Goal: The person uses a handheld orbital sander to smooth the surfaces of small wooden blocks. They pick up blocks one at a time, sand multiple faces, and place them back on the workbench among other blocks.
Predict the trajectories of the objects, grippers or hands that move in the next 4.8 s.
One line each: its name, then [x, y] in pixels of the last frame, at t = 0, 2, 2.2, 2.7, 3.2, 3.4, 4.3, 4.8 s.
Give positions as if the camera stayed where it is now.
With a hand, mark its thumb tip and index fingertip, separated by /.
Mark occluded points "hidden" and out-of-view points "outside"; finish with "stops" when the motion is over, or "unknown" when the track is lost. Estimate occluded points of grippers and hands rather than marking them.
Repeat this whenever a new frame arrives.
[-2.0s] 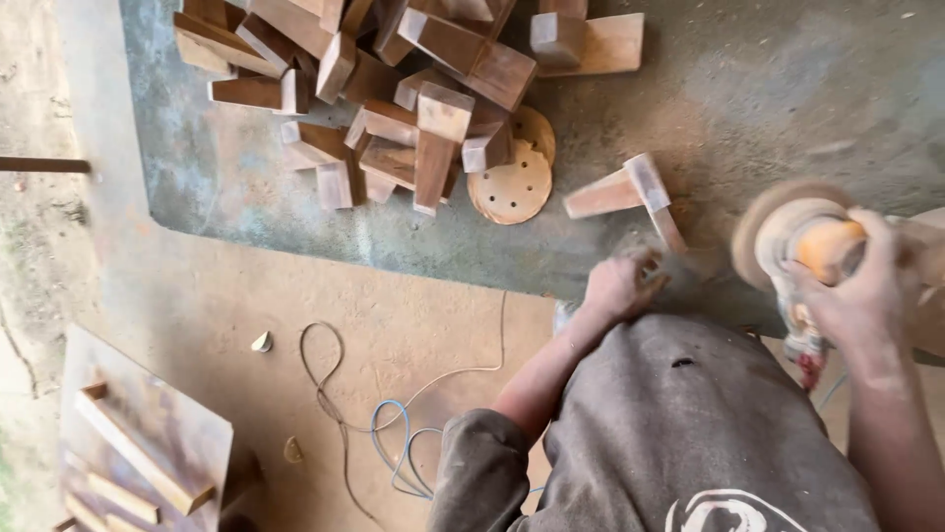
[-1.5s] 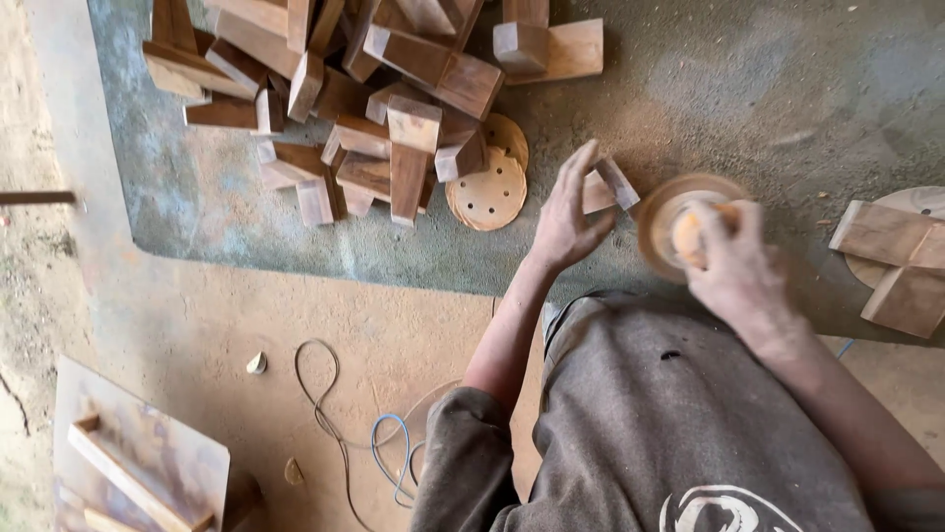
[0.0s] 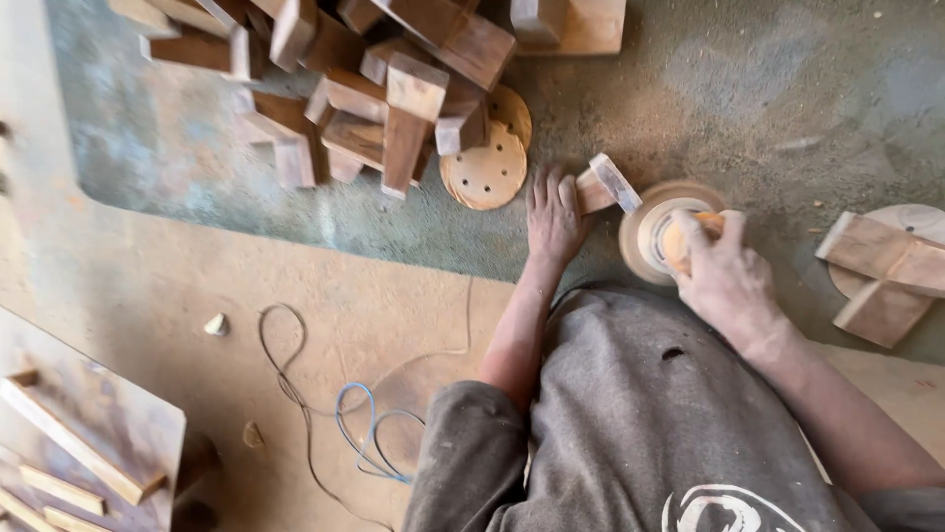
orange orbital sander: [676, 236] [764, 252] [785, 253] [789, 251] [805, 202] [839, 238] [764, 150] [753, 190]
pale three-armed wooden block: [608, 188] outside outside outside outside outside hidden hidden
reddish-brown three-armed wooden block: hidden hidden outside outside outside [800, 49] [720, 100] [715, 102]
left hand: [598, 204]/[572, 170] [666, 195]/[664, 168] [658, 191]/[650, 164] [777, 100]/[778, 42] outside [785, 47]/[774, 19] [719, 131]/[716, 104] [728, 150]/[718, 117]
right hand: [674, 271]/[677, 217] [769, 240]/[856, 193] [770, 249]/[859, 201] [790, 250]/[880, 229] [864, 200]/outside [824, 251]/[908, 226] [737, 184]/[787, 115] [722, 208]/[783, 144]

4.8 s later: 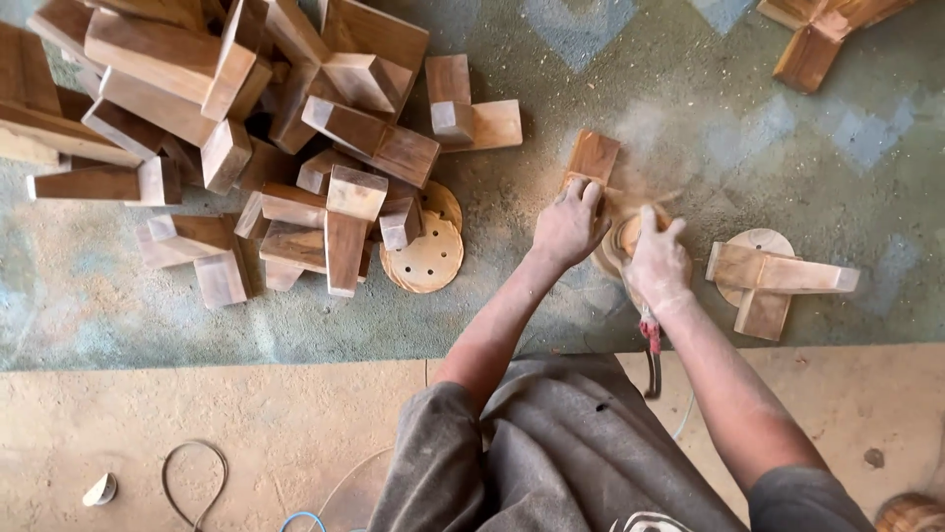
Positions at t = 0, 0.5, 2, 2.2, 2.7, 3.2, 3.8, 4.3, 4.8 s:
orange orbital sander: [638, 239] [632, 194] [610, 198] [607, 192] [601, 188] [598, 169] [675, 267] [585, 216] [577, 224]
reddish-brown three-armed wooden block: [592, 177] [584, 169] [563, 158] [560, 153] [554, 152] [552, 153] [554, 247] [541, 256] [538, 260]
left hand: [612, 213]/[599, 189] [601, 202]/[586, 185] [576, 193]/[558, 171] [573, 190]/[557, 167] [568, 180]/[549, 164] [568, 177]/[550, 164] [537, 258]/[533, 218] [533, 255]/[522, 233] [514, 246]/[516, 227]
right hand: [620, 257]/[648, 203] [622, 216]/[645, 156] [612, 214]/[613, 167] [607, 211]/[608, 163] [597, 206]/[603, 157] [598, 192]/[603, 141] [658, 287]/[688, 228] [589, 240]/[584, 187] [588, 242]/[575, 189]

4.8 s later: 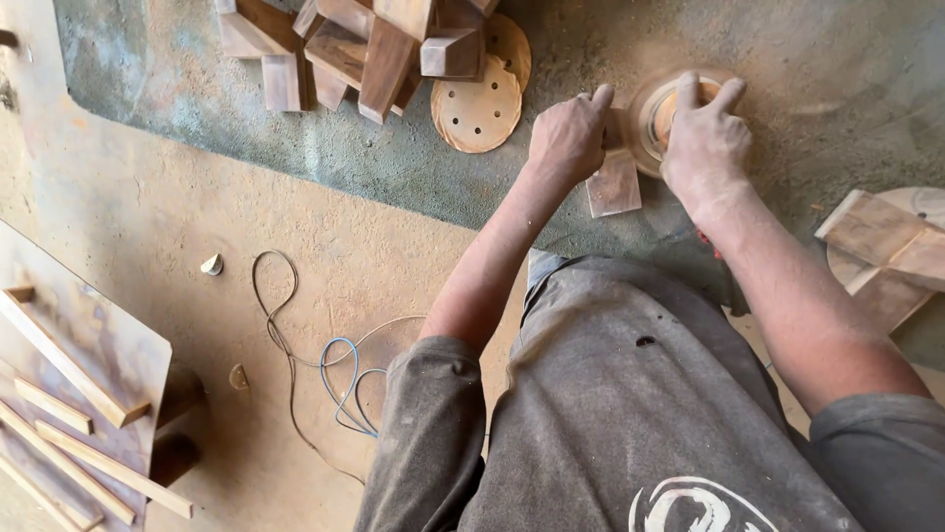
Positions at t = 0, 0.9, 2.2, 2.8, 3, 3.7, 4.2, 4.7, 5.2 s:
orange orbital sander: [682, 121] [685, 141] [698, 135] [721, 168] [758, 205] [783, 215] [685, 197] [684, 189] [707, 188]
reddish-brown three-armed wooden block: [616, 155] [618, 152] [621, 157] [628, 134] [627, 129] [623, 145] [621, 135] [629, 130] [632, 131]
left hand: [592, 128]/[601, 103] [587, 127]/[596, 103] [595, 123]/[598, 90] [603, 125]/[598, 106] [610, 123]/[591, 88] [598, 159]/[600, 156] [601, 154]/[611, 138] [622, 147]/[615, 131] [621, 146]/[617, 131]
right hand: [688, 149]/[698, 72] [690, 166]/[698, 97] [695, 163]/[708, 85] [710, 200]/[743, 130] [738, 230]/[794, 155] [753, 239]/[829, 174] [679, 222]/[682, 164] [691, 215]/[682, 162] [712, 209]/[704, 165]

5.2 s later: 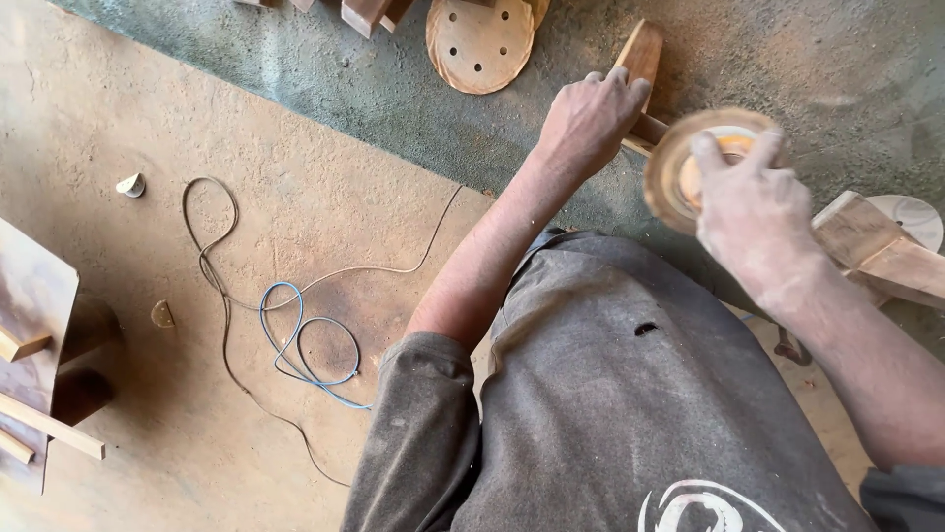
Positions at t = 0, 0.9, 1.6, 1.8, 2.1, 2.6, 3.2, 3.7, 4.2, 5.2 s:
orange orbital sander: [712, 170] [710, 175] [784, 244] [815, 243] [775, 184] [736, 152] [739, 168] [897, 167] [705, 134] [898, 168]
reddish-brown three-armed wooden block: [639, 96] [637, 102] [688, 119] [685, 116] [678, 113] [687, 93] [687, 109] [694, 112] [703, 53] [695, 114]
left hand: [624, 111]/[624, 93] [622, 113]/[627, 94] [624, 153]/[621, 119] [598, 167]/[604, 125] [630, 153]/[622, 125] [642, 133]/[637, 120] [641, 146]/[634, 123] [631, 133]/[631, 113] stops
right hand: [713, 193]/[713, 145] [714, 203]/[721, 154] [750, 262]/[845, 239] [776, 264]/[886, 238] [739, 226]/[813, 150] [724, 198]/[736, 129] [737, 218]/[758, 145] [851, 195]/[944, 108] [710, 178]/[735, 119] [855, 197]/outside

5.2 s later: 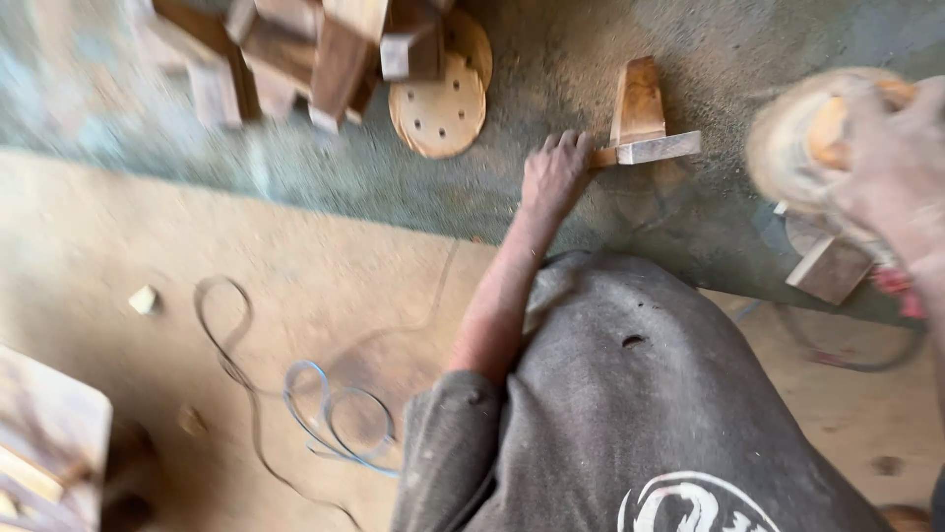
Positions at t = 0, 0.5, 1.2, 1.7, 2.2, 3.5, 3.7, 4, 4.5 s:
orange orbital sander: [830, 142] [806, 248] [742, 149] [740, 167] [737, 151] [751, 125] [739, 130] [773, 144] [744, 159]
reddish-brown three-armed wooden block: [642, 130] [651, 160] [633, 170] [637, 171] [631, 169] [630, 165] [629, 167] [636, 163] [643, 165]
left hand: [590, 162]/[583, 143] [639, 202]/[644, 175] [621, 155]/[634, 141] [623, 157]/[637, 142] [623, 151]/[631, 137] [624, 145]/[629, 131] [620, 148]/[628, 134] [624, 143]/[625, 133] [627, 149]/[638, 133]
right hand: [801, 174]/[863, 100] [781, 262]/[863, 214] [720, 170]/[741, 115] [733, 190]/[747, 142] [720, 172]/[728, 127] [716, 159]/[707, 97] [720, 164]/[702, 101] [757, 173]/[753, 114] [723, 190]/[766, 134]

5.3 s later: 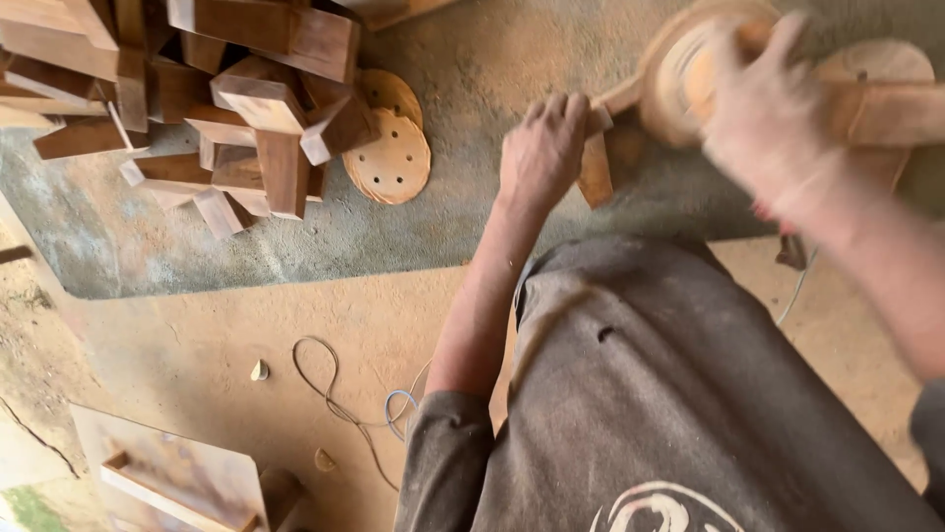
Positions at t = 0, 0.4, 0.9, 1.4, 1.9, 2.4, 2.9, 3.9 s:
orange orbital sander: [712, 77] [771, 91] [569, 156] [584, 131] [546, 174] [570, 172] [644, 104] [567, 186]
reddish-brown three-armed wooden block: [602, 130] [560, 148] [520, 166] [552, 160] [546, 170] [541, 179] [567, 169] hidden
left hand: [584, 121]/[574, 113] [520, 175]/[507, 158] [506, 169]/[502, 151] [513, 165]/[515, 143] [537, 175]/[538, 159] [524, 182]/[525, 164] [522, 176]/[526, 159] [530, 181]/[531, 164]
right hand: [712, 110]/[729, 29] [755, 120]/[824, 41] [575, 191]/[574, 119] [591, 176]/[590, 93] [538, 219]/[552, 158] [557, 217]/[579, 157] [610, 155]/[652, 48] [569, 234]/[581, 171]

